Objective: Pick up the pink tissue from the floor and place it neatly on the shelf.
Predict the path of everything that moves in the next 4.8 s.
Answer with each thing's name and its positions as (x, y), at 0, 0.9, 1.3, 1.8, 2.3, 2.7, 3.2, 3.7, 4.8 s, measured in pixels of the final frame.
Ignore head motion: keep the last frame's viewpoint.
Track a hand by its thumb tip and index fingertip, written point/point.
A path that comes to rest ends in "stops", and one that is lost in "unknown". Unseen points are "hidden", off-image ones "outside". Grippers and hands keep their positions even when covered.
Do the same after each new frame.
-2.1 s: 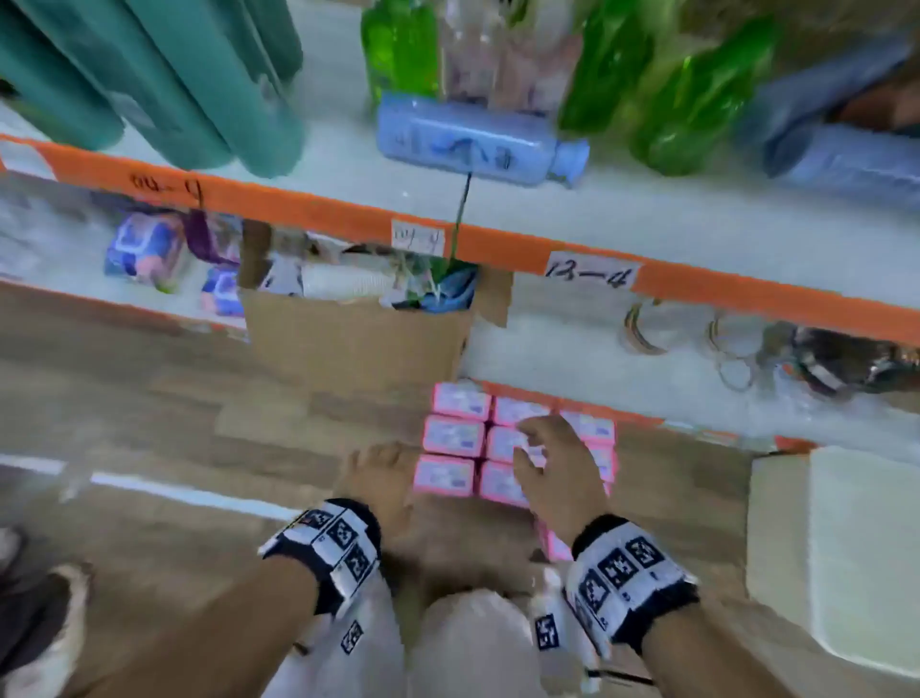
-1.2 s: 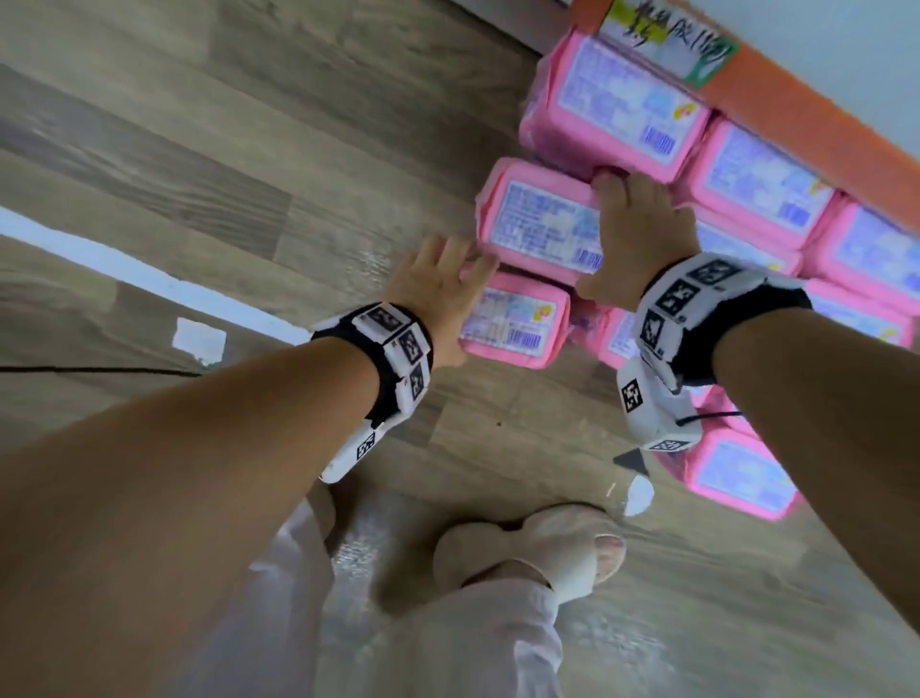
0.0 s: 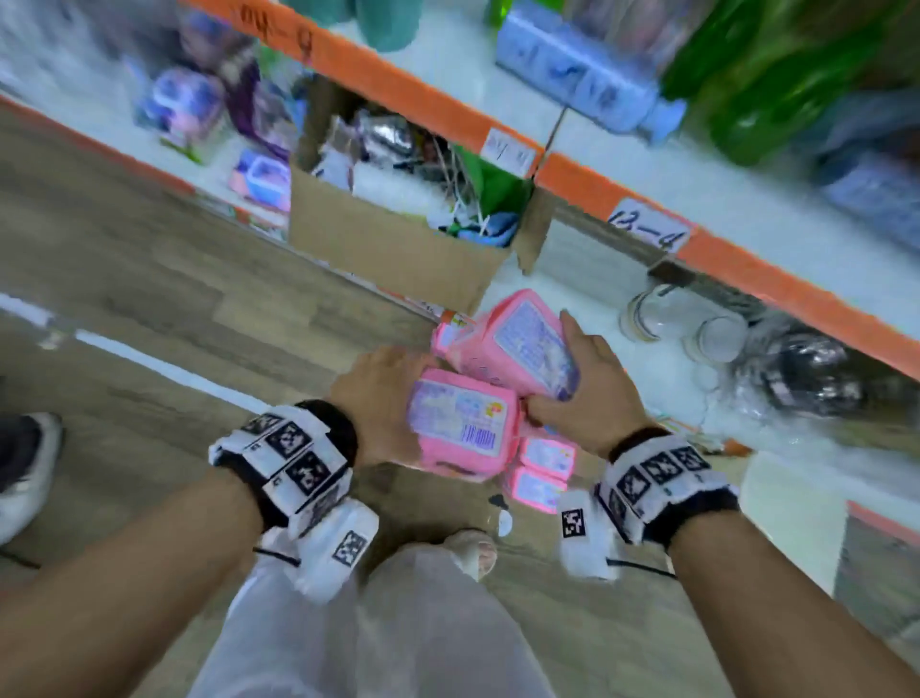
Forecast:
pink tissue pack: (463, 423) hidden hidden hidden outside outside outside outside hidden

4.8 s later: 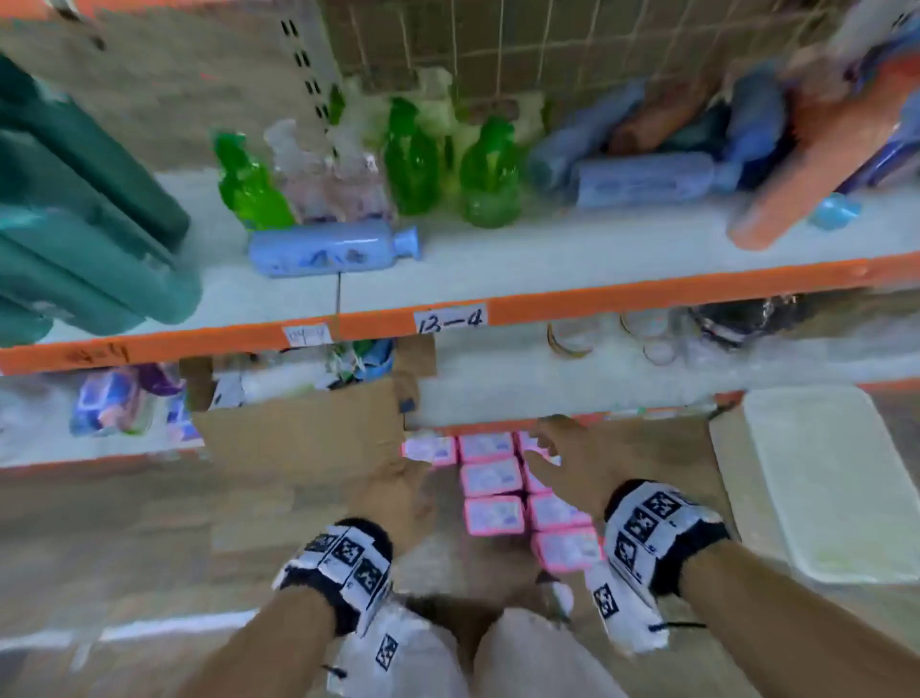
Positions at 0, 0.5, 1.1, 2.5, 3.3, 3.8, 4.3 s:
pink tissue pack: (428, 449) (428, 449) (434, 460) (295, 321) outside outside outside
pink tissue pack: (493, 515) (493, 515) (489, 516) (662, 306) outside outside hidden
left hand: (434, 498)/(431, 461) (427, 506)/(421, 475) (426, 491)/(416, 447) (297, 423)/(255, 271) unknown
right hand: (521, 455)/(526, 441) (496, 534)/(500, 505) (495, 527)/(494, 493) (702, 349)/(687, 174) outside outside unknown

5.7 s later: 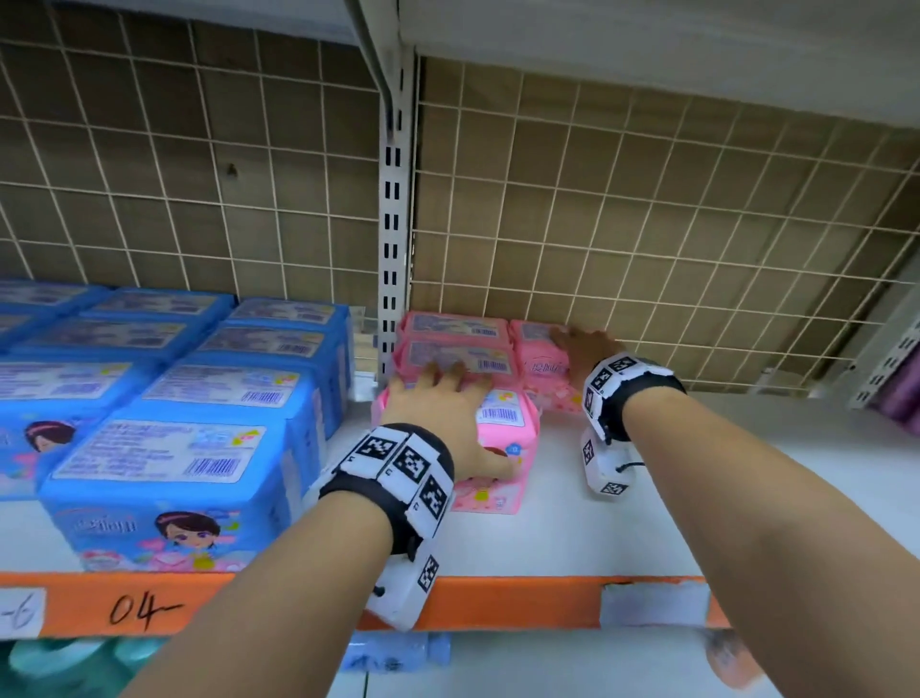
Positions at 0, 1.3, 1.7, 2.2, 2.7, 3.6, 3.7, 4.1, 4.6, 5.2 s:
pink tissue pack: (549, 363) hidden hidden hidden hidden hidden hidden hidden hidden (563, 343)
pink tissue pack: (467, 443) (437, 433) stops
left hand: (515, 463)/(493, 371) outside outside outside outside outside outside outside outside outside
right hand: (570, 377)/(554, 334) outside outside outside outside outside outside outside outside outside/(889, 632)

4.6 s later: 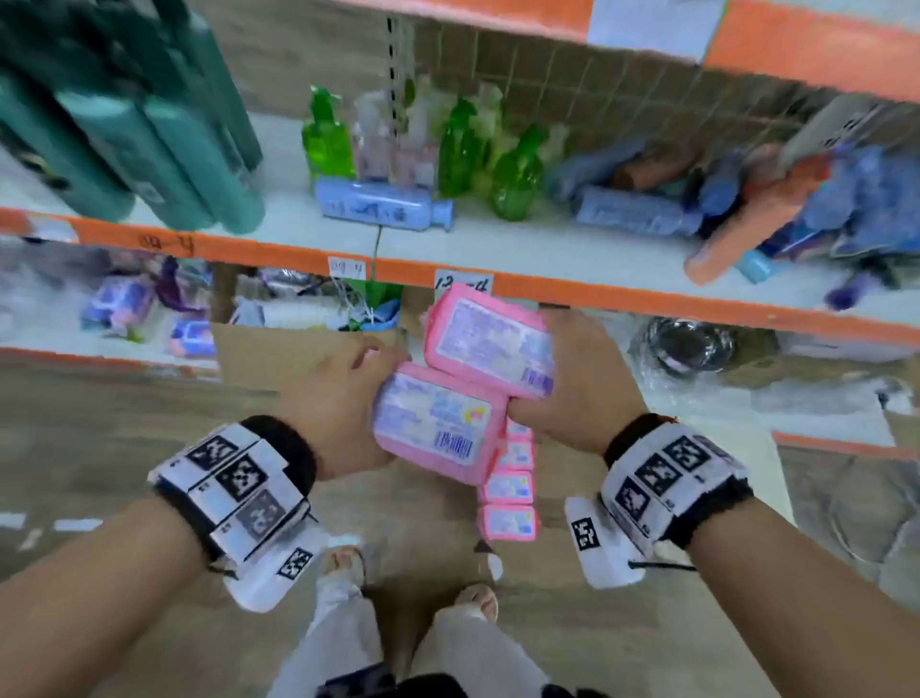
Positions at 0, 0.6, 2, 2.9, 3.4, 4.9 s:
pink tissue pack: (438, 422) (594, 8) outside outside outside hidden
pink tissue pack: (490, 343) outside outside outside stops
left hand: (405, 449)/(406, 355) (488, 98)/outside outside outside outside (542, 443)/(525, 418)
right hand: (502, 397)/(527, 323) (817, 8)/outside outside outside outside (609, 393)/(601, 384)

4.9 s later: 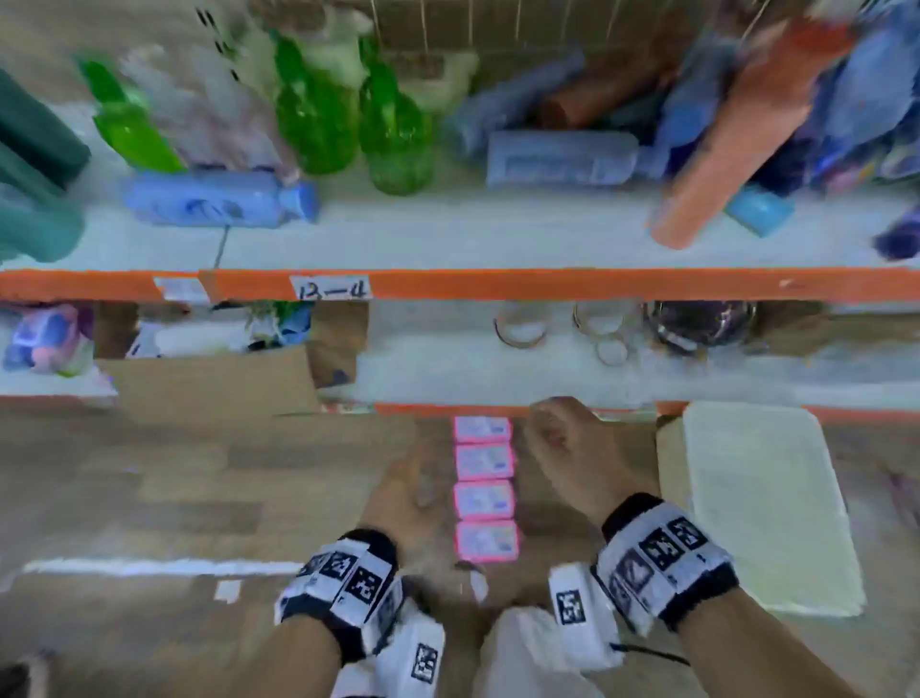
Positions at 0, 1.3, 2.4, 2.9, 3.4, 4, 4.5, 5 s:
pink tissue pack: (484, 499) (484, 499) (522, 492) hidden hidden hidden hidden outside
pink tissue pack: (487, 541) (483, 543) (575, 592) hidden hidden outside outside outside
left hand: (446, 503)/(433, 463) (481, 521)/(458, 481) (515, 554)/(484, 477) unknown
right hand: (526, 433)/(520, 418) (494, 570)/(502, 523) (604, 636)/(615, 540) unknown

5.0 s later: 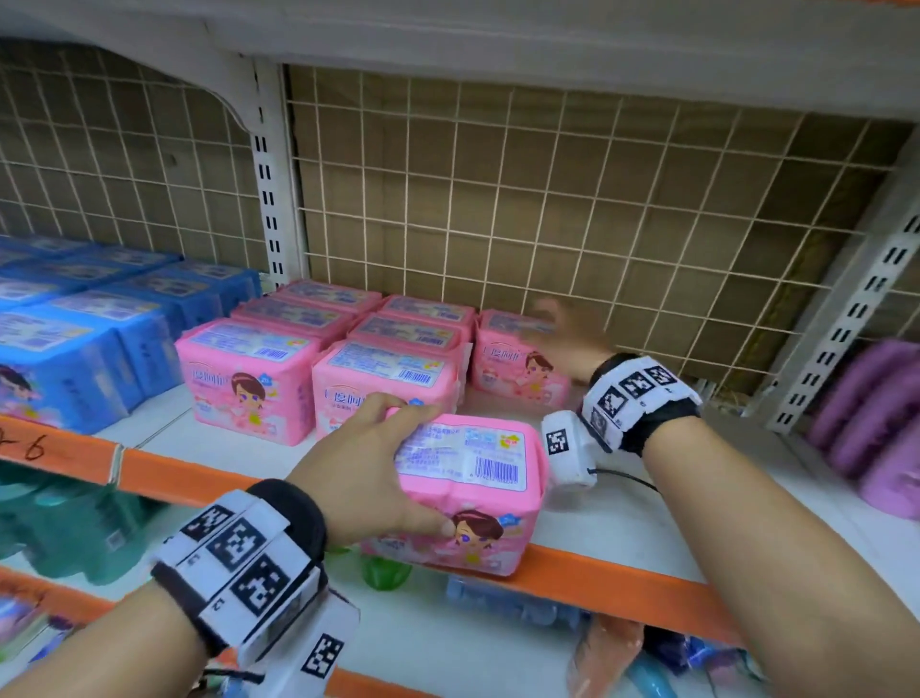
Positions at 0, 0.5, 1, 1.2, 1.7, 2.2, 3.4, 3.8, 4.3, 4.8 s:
pink tissue pack: (460, 486) (543, 461) (528, 392) (518, 386) (524, 386) (524, 386) hidden hidden hidden hidden
left hand: (456, 539)/(444, 396) (466, 418)/(442, 337) (439, 431)/(436, 356) (442, 435)/(438, 356) (445, 442)/(439, 360) outside outside outside outside outside
right hand: (510, 336)/(526, 307) (561, 484)/(546, 388) (538, 395)/(532, 350) (520, 392)/(513, 346) (528, 366)/(539, 344) (462, 693)/(459, 677) outside outside outside outside

